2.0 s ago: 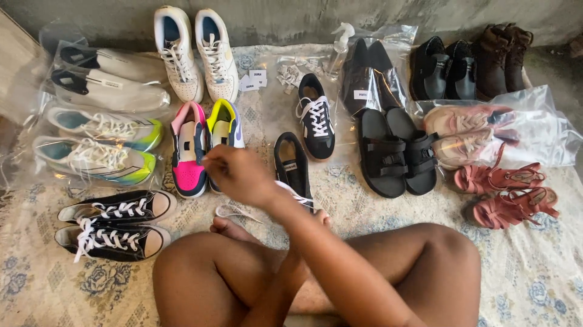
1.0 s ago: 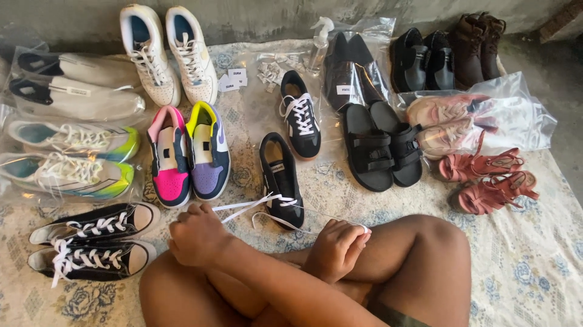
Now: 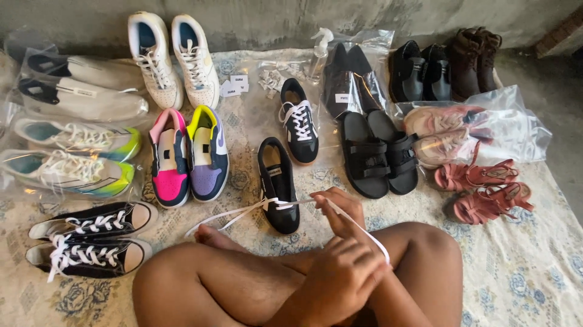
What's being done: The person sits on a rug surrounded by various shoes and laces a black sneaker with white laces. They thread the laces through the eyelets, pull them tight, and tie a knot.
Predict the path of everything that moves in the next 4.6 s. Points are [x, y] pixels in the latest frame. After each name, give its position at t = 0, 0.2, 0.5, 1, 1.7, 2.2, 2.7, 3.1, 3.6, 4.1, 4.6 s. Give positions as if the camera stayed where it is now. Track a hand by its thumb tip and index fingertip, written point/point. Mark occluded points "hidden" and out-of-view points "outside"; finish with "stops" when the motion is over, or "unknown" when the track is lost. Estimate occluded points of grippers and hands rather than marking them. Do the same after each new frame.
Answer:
white shoelace: [281, 203] [277, 201] [302, 200] [292, 197] [280, 188] [274, 202] [299, 188] [295, 189] [296, 187] [285, 201] [298, 190]
left hand: [384, 267]/[382, 263] [323, 224]/[326, 223] [301, 213]/[302, 214] [261, 233]/[256, 231] [250, 197]/[257, 199] [263, 184]/[267, 183] [299, 195]/[300, 192] [291, 191]/[293, 193] [298, 192]/[296, 195] [288, 188]/[285, 191] [296, 190]/[295, 193]
right hand: [317, 200]/[312, 197] [329, 192]/[322, 192] [342, 172]/[338, 187] [379, 147]/[370, 148] [369, 151]/[361, 152] [335, 160]/[332, 165] [304, 199]/[298, 168] [305, 191]/[303, 185] [303, 189]/[299, 183] [312, 182]/[311, 182] [312, 188]/[312, 196]

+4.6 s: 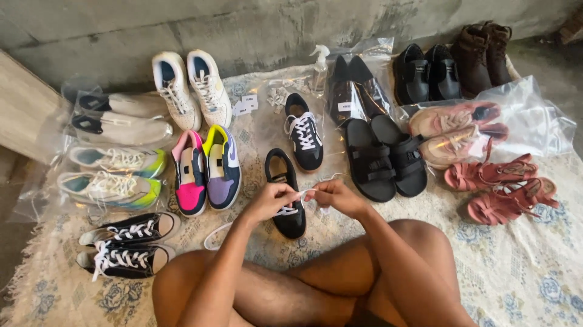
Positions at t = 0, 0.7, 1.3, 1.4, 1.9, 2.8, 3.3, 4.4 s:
white shoelace: [299, 197] [294, 209] [291, 217] [290, 216] [290, 217] [294, 209] [291, 209] [275, 224]
black sneaker with gum sole: [284, 184] [284, 184] [282, 195] [282, 195] [284, 197] stops
left hand: [297, 197]/[297, 200] [287, 216]/[288, 219] [289, 213]/[291, 216] [289, 213]/[289, 216] [285, 215]/[288, 205] [294, 214]/[293, 215] [287, 213]/[288, 219] [286, 221]/[283, 221]
right hand: [311, 194]/[311, 202] [339, 167]/[337, 178] [290, 207]/[286, 208] [292, 208]/[291, 211] [299, 210]/[303, 208] [302, 206]/[305, 206] [297, 206]/[300, 206] [284, 213]/[290, 216]

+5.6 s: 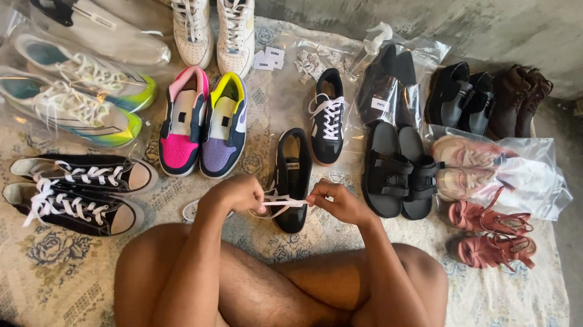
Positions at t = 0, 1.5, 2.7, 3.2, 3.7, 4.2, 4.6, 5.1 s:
white shoelace: [286, 202] [310, 206] [311, 208] [309, 210] [310, 211] [309, 209] [306, 208] [301, 200]
black sneaker with gum sole: [292, 180] [292, 180] [298, 177] [296, 177] [300, 177] [300, 176] [299, 178] [304, 182]
left hand: [261, 213]/[259, 213] [306, 204]/[306, 207] [310, 204]/[308, 191] [306, 202]/[306, 191] [308, 204]/[311, 192] [305, 198]/[310, 190] [301, 193]/[306, 188] [278, 182]/[287, 177]
right hand: [310, 200]/[312, 207] [321, 203]/[326, 180] [319, 196]/[323, 191] [318, 199]/[319, 194] [313, 202]/[315, 197] [309, 203]/[314, 193] [309, 204]/[316, 191] [313, 203]/[316, 205]

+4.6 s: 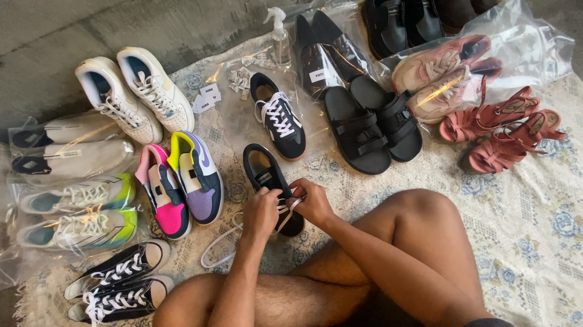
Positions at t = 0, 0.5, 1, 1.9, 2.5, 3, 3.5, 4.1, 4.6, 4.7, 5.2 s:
white shoelace: [288, 209] [273, 207] [276, 207] [281, 206] [284, 209] [279, 207] [274, 207] [275, 211] [273, 208] [273, 208] [266, 206]
left hand: [274, 199]/[279, 191] [244, 202]/[250, 194] [241, 201]/[247, 193] [265, 193]/[266, 189] [275, 195]/[268, 199] [260, 191]/[258, 198] stops
right hand: [290, 204]/[291, 189] [285, 203]/[288, 203] [297, 228]/[316, 221] [299, 198]/[297, 195] [296, 201]/[298, 199] [288, 202]/[289, 194] [282, 210]/[286, 206] [277, 202]/[286, 209] [281, 224]/[294, 217] [281, 218]/[293, 215] [274, 212]/[284, 218]

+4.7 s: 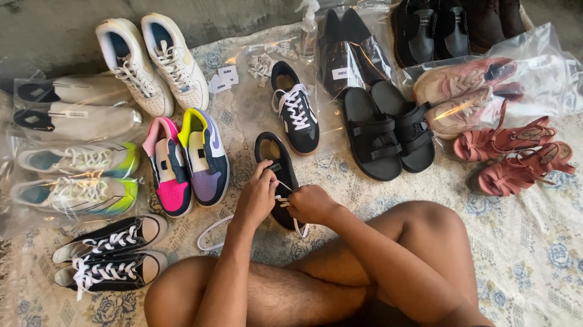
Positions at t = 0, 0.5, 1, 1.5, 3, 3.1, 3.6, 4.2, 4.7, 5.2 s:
white shoelace: [283, 199] [280, 195] [284, 197] [285, 198] [286, 197] [286, 197] [288, 198] [297, 198] [293, 196] [285, 197]
left hand: [275, 181]/[273, 184] [274, 180]/[271, 185] [269, 187]/[267, 190] [241, 180]/[242, 181] [244, 182]/[248, 181] [234, 182]/[241, 180] [266, 174]/[269, 169] [287, 189]/[283, 190] [283, 192]/[280, 195] [267, 199]/[266, 202]
right hand: [289, 210]/[300, 208] [288, 202]/[296, 210] [307, 189]/[317, 198] [314, 187]/[329, 195] [302, 188]/[321, 195] [303, 188]/[324, 194] [300, 191]/[315, 198] [298, 187]/[308, 190] [315, 178]/[326, 186] [315, 173]/[320, 184]

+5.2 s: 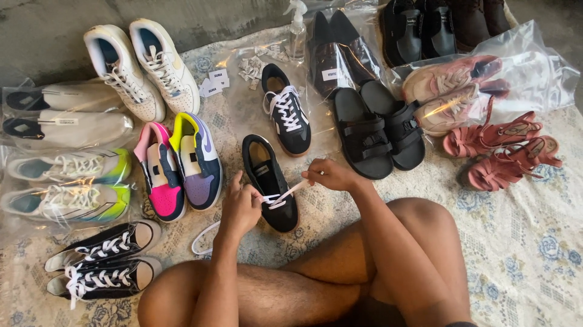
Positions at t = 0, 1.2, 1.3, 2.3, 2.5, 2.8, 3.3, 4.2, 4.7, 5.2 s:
left hand: [259, 201]/[258, 204] [259, 194]/[259, 196] [258, 192]/[256, 194] [274, 190]/[272, 195] [265, 191]/[262, 193] [252, 189]/[248, 190] [274, 192]/[275, 185] [278, 193]/[273, 193] [277, 192]/[271, 197] [273, 191]/[270, 192]
right hand: [306, 174]/[312, 185] [305, 193]/[309, 190] [305, 194]/[308, 191] [292, 198]/[293, 194] [292, 197]/[293, 193] [294, 197]/[293, 197] [294, 202]/[290, 195] [293, 204]/[286, 196] [293, 199]/[289, 194] [289, 192]/[287, 188]

